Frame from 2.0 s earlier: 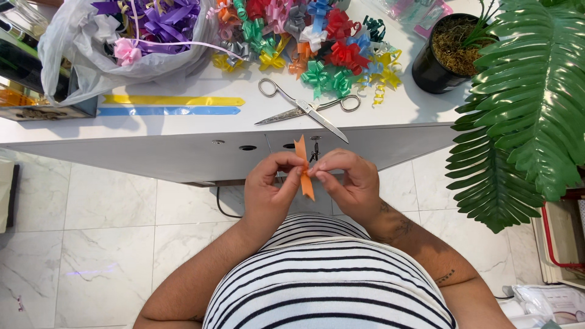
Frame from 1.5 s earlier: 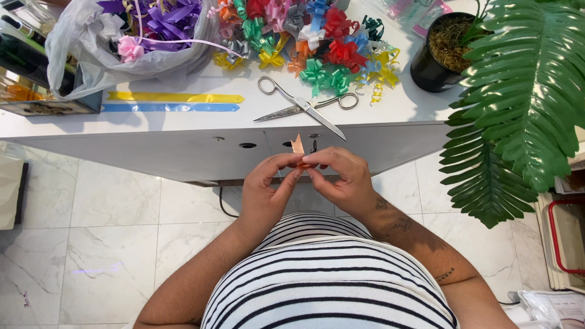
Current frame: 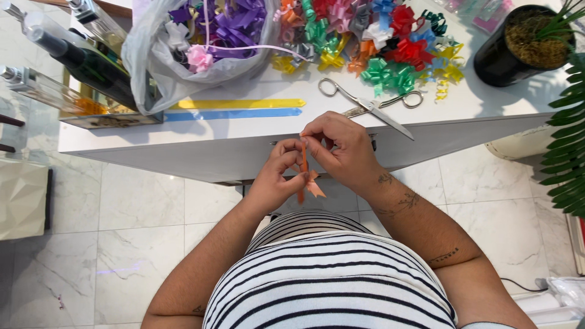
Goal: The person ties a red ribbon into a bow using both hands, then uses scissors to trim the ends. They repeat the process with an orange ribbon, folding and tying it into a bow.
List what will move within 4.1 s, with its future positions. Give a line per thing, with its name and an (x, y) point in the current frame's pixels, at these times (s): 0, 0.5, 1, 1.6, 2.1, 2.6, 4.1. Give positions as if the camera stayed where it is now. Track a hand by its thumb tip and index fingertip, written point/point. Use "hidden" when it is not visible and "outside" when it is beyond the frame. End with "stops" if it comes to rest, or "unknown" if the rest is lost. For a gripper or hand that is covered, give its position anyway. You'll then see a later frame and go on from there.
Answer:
orange ribbon bow: (305, 174) (273, 175) (263, 182) (263, 184) (272, 196) (282, 201) (350, 181)
left hand: (310, 176)/(304, 175) (275, 177)/(272, 177) (269, 178)/(262, 177) (269, 185)/(258, 189) (277, 197)/(267, 199) (282, 204)/(273, 204) (348, 179)/(352, 177)
right hand: (305, 136)/(301, 138) (272, 144)/(269, 143) (271, 149)/(269, 150) (333, 112)/(335, 114) (387, 109)/(389, 111) (422, 149)/(435, 128) (382, 159)/(375, 153)

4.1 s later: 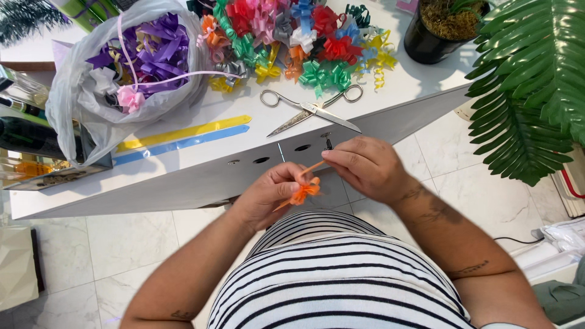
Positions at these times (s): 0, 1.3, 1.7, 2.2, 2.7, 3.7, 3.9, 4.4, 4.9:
orange ribbon bow: (305, 188) (280, 174) (269, 195) (270, 198) (272, 210) (289, 182) (290, 177) (291, 180) (292, 183)
left hand: (303, 187)/(307, 183) (290, 175)/(287, 173) (267, 193)/(267, 190) (264, 197)/(267, 187) (273, 211)/(274, 205) (287, 183)/(286, 156) (290, 182)/(290, 156) (280, 183)/(277, 154) (300, 189)/(292, 176)
right hand: (331, 161)/(323, 156) (283, 188)/(280, 181) (285, 166)/(278, 175) (268, 182)/(266, 184) (272, 200)/(257, 190) (289, 181)/(294, 185) (291, 179)/(291, 178) (296, 185)/(298, 184) (296, 180)/(296, 177)

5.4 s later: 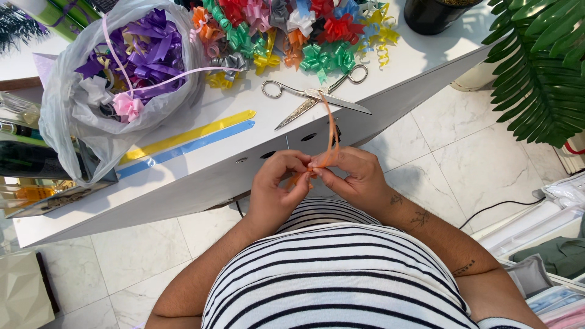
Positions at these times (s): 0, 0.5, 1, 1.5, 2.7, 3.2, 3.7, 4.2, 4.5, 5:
orange ribbon bow: (306, 173) (310, 171) (316, 175) (323, 178) (312, 180) (314, 182) (315, 184) (319, 185) (317, 186) (312, 188)
left hand: (309, 174)/(303, 171) (304, 174)/(300, 172) (306, 172)/(307, 171) (315, 185)/(314, 177) (316, 185)/(311, 178) (316, 187)/(312, 182) (316, 192)/(314, 177) (317, 191)/(323, 178) (317, 189)/(320, 177) (322, 194)/(314, 185)
right hand: (314, 168)/(310, 164) (315, 169)/(311, 168) (320, 169)/(317, 169) (324, 169)/(320, 169) (327, 179)/(321, 163) (324, 178)/(320, 174) (323, 179)/(319, 177) (329, 183)/(321, 179) (324, 183)/(321, 178) (320, 189)/(320, 184)

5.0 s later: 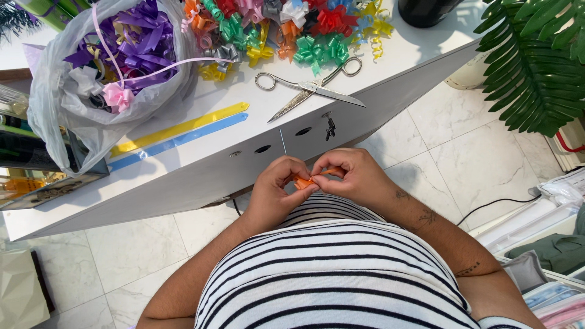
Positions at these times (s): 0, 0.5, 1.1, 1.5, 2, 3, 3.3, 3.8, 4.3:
left hand: (316, 188)/(308, 179) (319, 193)/(309, 186) (309, 183)/(307, 177) (307, 182)/(309, 175) (307, 186)/(303, 186) (312, 181)/(306, 176) (311, 178)/(307, 180) (295, 167)/(301, 171) (287, 166)/(294, 170)
right hand: (314, 182)/(313, 178) (315, 185)/(316, 185) (313, 180)/(316, 177) (310, 179)/(314, 173) (312, 178)/(314, 175) (305, 170)/(307, 168) (307, 168)/(295, 159) (310, 178)/(312, 176) (314, 185)/(320, 187)

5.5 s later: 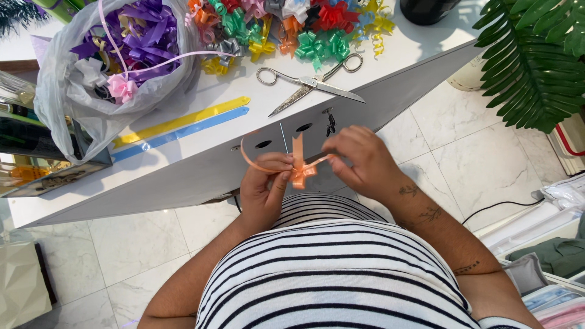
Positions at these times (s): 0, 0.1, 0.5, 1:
orange ribbon bow: (300, 170) (296, 167) (291, 162) (271, 168)
left hand: (289, 171)/(290, 171) (284, 171)/(285, 167) (277, 160)/(282, 154) (283, 175)/(281, 154)
right hand: (326, 156)/(325, 153) (341, 148)/(331, 134) (306, 163)/(301, 159) (298, 166)/(295, 162)

